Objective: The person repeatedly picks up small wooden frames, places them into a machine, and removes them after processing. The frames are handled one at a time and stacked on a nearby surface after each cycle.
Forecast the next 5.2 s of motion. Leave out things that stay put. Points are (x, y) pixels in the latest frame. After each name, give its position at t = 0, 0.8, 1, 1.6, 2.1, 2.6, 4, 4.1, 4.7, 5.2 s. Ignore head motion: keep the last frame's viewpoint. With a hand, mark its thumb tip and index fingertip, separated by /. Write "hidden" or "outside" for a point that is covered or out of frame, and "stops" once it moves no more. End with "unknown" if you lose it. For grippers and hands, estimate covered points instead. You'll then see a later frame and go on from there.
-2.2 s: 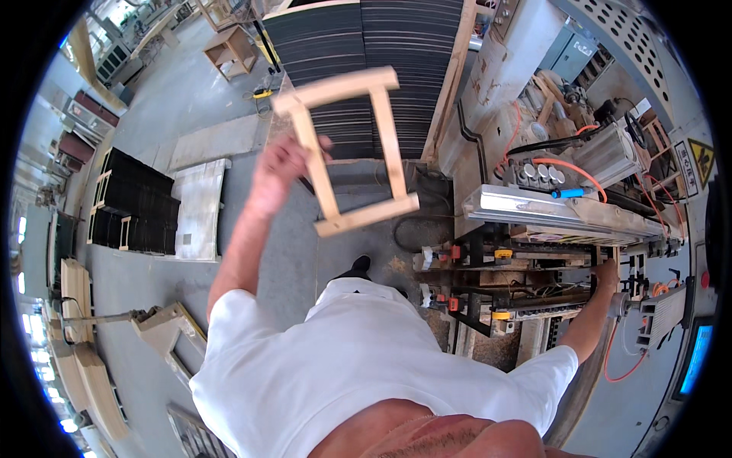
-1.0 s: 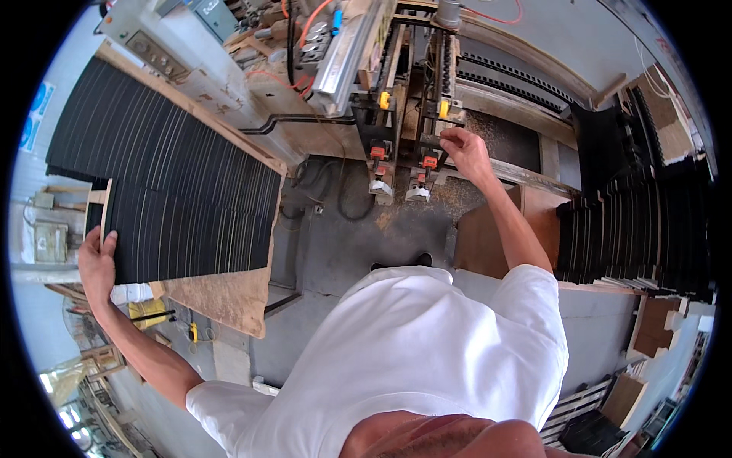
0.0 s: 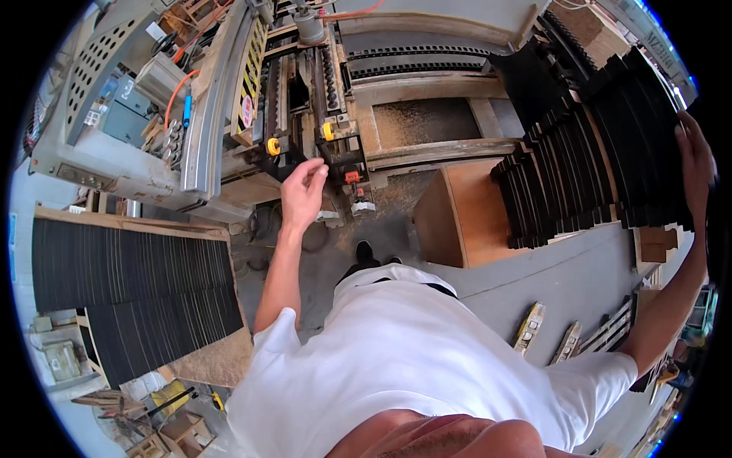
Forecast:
small wooden frame: (284, 40) (284, 40) (287, 43) (289, 74) (294, 91) (301, 159) (290, 241) (295, 243) (247, 260) (113, 381)
small wooden frame: (675, 132) (621, 64) (493, 67) (322, 59) (297, 66) (283, 55) (279, 36) (278, 39) (282, 39) (273, 47)
left hand: (322, 170)/(320, 162) (286, 57)/(293, 67) (284, 53)/(294, 60) (296, 91)/(301, 90) (292, 107)/(292, 103) (299, 196)/(299, 188) (292, 253)/(292, 251) (297, 252)/(297, 251) (255, 280)/(252, 276) (125, 426)/(121, 418)
right hand: (681, 131)/(686, 113) (619, 105)/(608, 70) (488, 101)/(468, 70) (337, 79)/(329, 72) (307, 85)/(295, 77) (289, 67)/(285, 66) (286, 54)/(281, 54) (289, 52)/(284, 51) (291, 50)/(286, 46) (269, 39)/(263, 30)

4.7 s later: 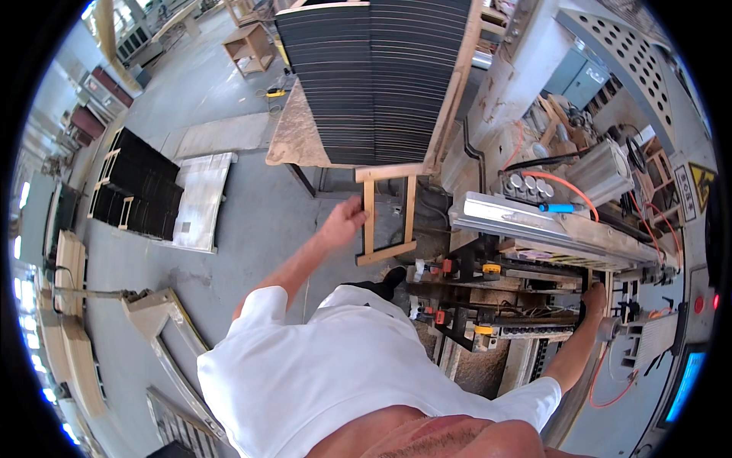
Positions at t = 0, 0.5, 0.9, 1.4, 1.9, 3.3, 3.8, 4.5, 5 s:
small wooden frame: (388, 214) (290, 17) outside outside stops
small wooden frame: (599, 292) (592, 292) (592, 292) (592, 292) hidden (594, 293) (567, 303) (537, 290) (466, 293)
small wooden frame: hidden hidden hidden hidden hidden outside (542, 375) (558, 300) (574, 294)
left hand: (367, 213)/(372, 210) (238, 20)/(249, 15) outside (355, 7)/outside outside (587, 288)/(576, 294) (556, 293)/(549, 294) (524, 290)/(528, 290) (431, 278)/(441, 277)
right hand: (587, 294)/(592, 289) (604, 283)/(615, 277) (541, 302)/(547, 298) (485, 301)/(492, 299) (459, 368)/(468, 365) outside (510, 391)/(518, 388) (539, 307)/(546, 305) (559, 305)/(564, 299)

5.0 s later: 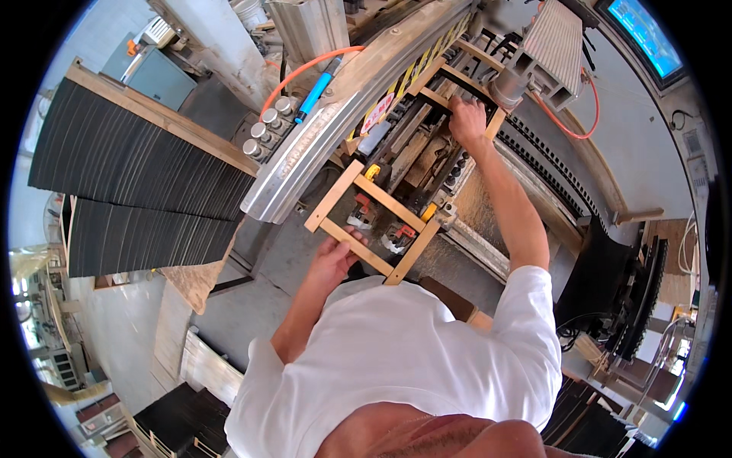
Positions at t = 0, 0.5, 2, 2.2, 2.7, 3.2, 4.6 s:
small wooden frame: (373, 222) (331, 240) (342, 243) (336, 243) (269, 257) (65, 272) hidden
small wooden frame: (455, 94) (473, 75) (468, 64) stops
left hand: (347, 242)/(353, 228) (313, 256)/(318, 245) (333, 247)/(333, 244) (331, 249)/(331, 245) (264, 273)/(259, 263) (61, 303)/(61, 293) (367, 277)/(372, 273)
right hand: (458, 115)/(455, 107) (467, 88)/(463, 83) (463, 74)/(459, 67) (463, 73)/(460, 68) (467, 75)/(464, 66) (429, 73)/(433, 67) outside

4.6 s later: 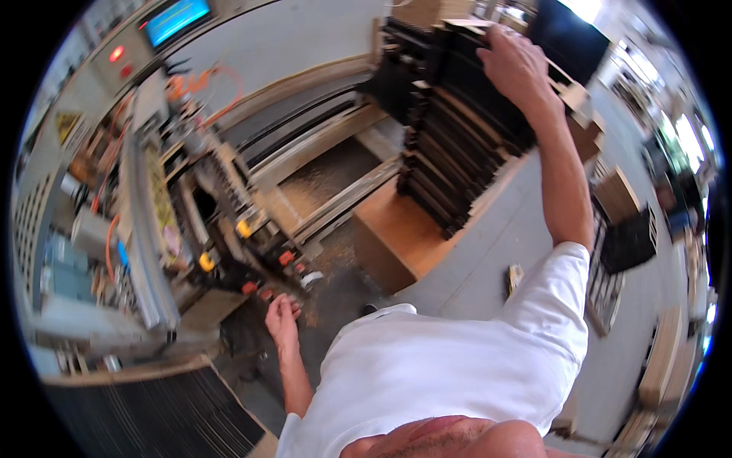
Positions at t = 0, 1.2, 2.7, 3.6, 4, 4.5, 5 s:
small wooden frame: (174, 160) (174, 168) (205, 226) (247, 320) (250, 314) (256, 302) (250, 323)
small wooden frame: (509, 52) (314, 148) (189, 180) (178, 161) (177, 159) (173, 163) (167, 167)
left hand: (284, 300)/(285, 295) (178, 175)/(189, 182) (207, 237)/(207, 232) (253, 339)/(254, 333) (253, 332)/(256, 327) (257, 316)/(260, 312) (256, 332)/(259, 332)
right hand: (475, 48)/(483, 38) (314, 174)/(306, 162) (205, 191)/(195, 189) (187, 171)/(180, 172) (183, 166)/(179, 168) (182, 169)/(178, 171) (186, 171)/(176, 172)

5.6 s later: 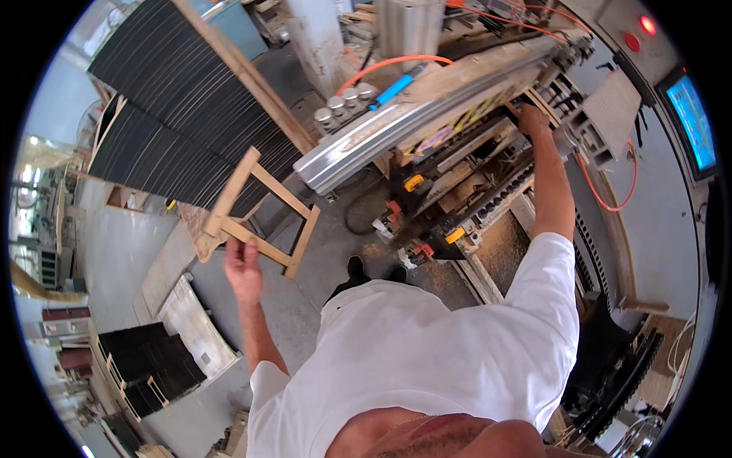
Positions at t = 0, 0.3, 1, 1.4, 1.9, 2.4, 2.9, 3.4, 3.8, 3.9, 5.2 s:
small wooden frame: (263, 212) (138, 204) (126, 96) (103, 122) (99, 127) stops
small wooden frame: (533, 112) (530, 115) (530, 115) (530, 115) (530, 115) (530, 115) (530, 115) (533, 121) (504, 143) (504, 155) (407, 233)
small wooden frame: hidden hidden hidden hidden hidden outside outside (556, 454) (550, 271) (548, 239) (511, 141)
left hand: (251, 242)/(247, 228) (110, 242)/(114, 228) (103, 114)/(110, 120) (120, 111)/(117, 97) (105, 123)/(96, 110) (437, 215)/(444, 212) (518, 130)/(517, 139) (517, 109)/(505, 114) (485, 133)/(490, 140) (480, 146)/(484, 153) (372, 242)/(384, 231)
right hand: (523, 122)/(525, 114) (508, 102)/(512, 95) (377, 240)/(380, 235) (378, 258)/(381, 254) (415, 312)/(421, 306) outside outside (501, 456)/outside (521, 295)/(526, 286) (526, 262)/(529, 258) (504, 160)/(506, 151)

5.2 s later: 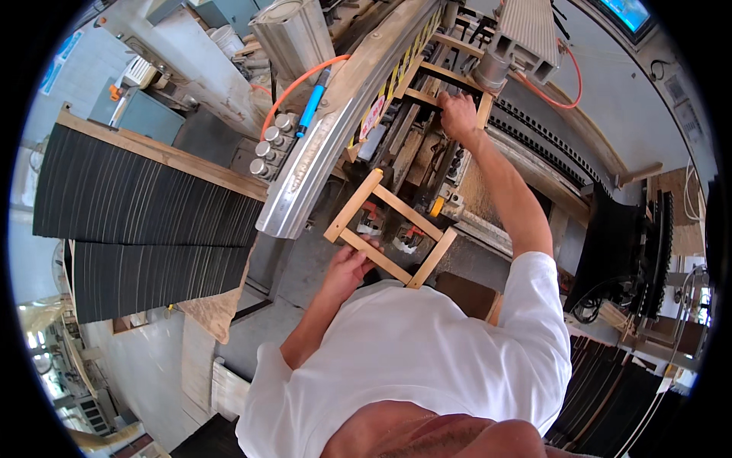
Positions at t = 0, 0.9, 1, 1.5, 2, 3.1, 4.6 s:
small wooden frame: (390, 230) (361, 240) (364, 239) (374, 239) (373, 241) (283, 280) (63, 274)
small wooden frame: (444, 92) (451, 66) (455, 61) (449, 57) (443, 56) (450, 57) (421, 74)
left hand: (364, 251)/(369, 235) (341, 266)/(343, 256) (343, 265)/(346, 256) (353, 259)/(356, 253) (357, 260)/(358, 253) (291, 293)/(286, 283) (72, 258)/(66, 250)
right hand: (446, 113)/(444, 104) (443, 82)/(440, 79) (444, 75)/(441, 76) (444, 68)/(442, 64) (441, 65)/(439, 62) (445, 67)/(441, 61) (404, 216)/(405, 211)

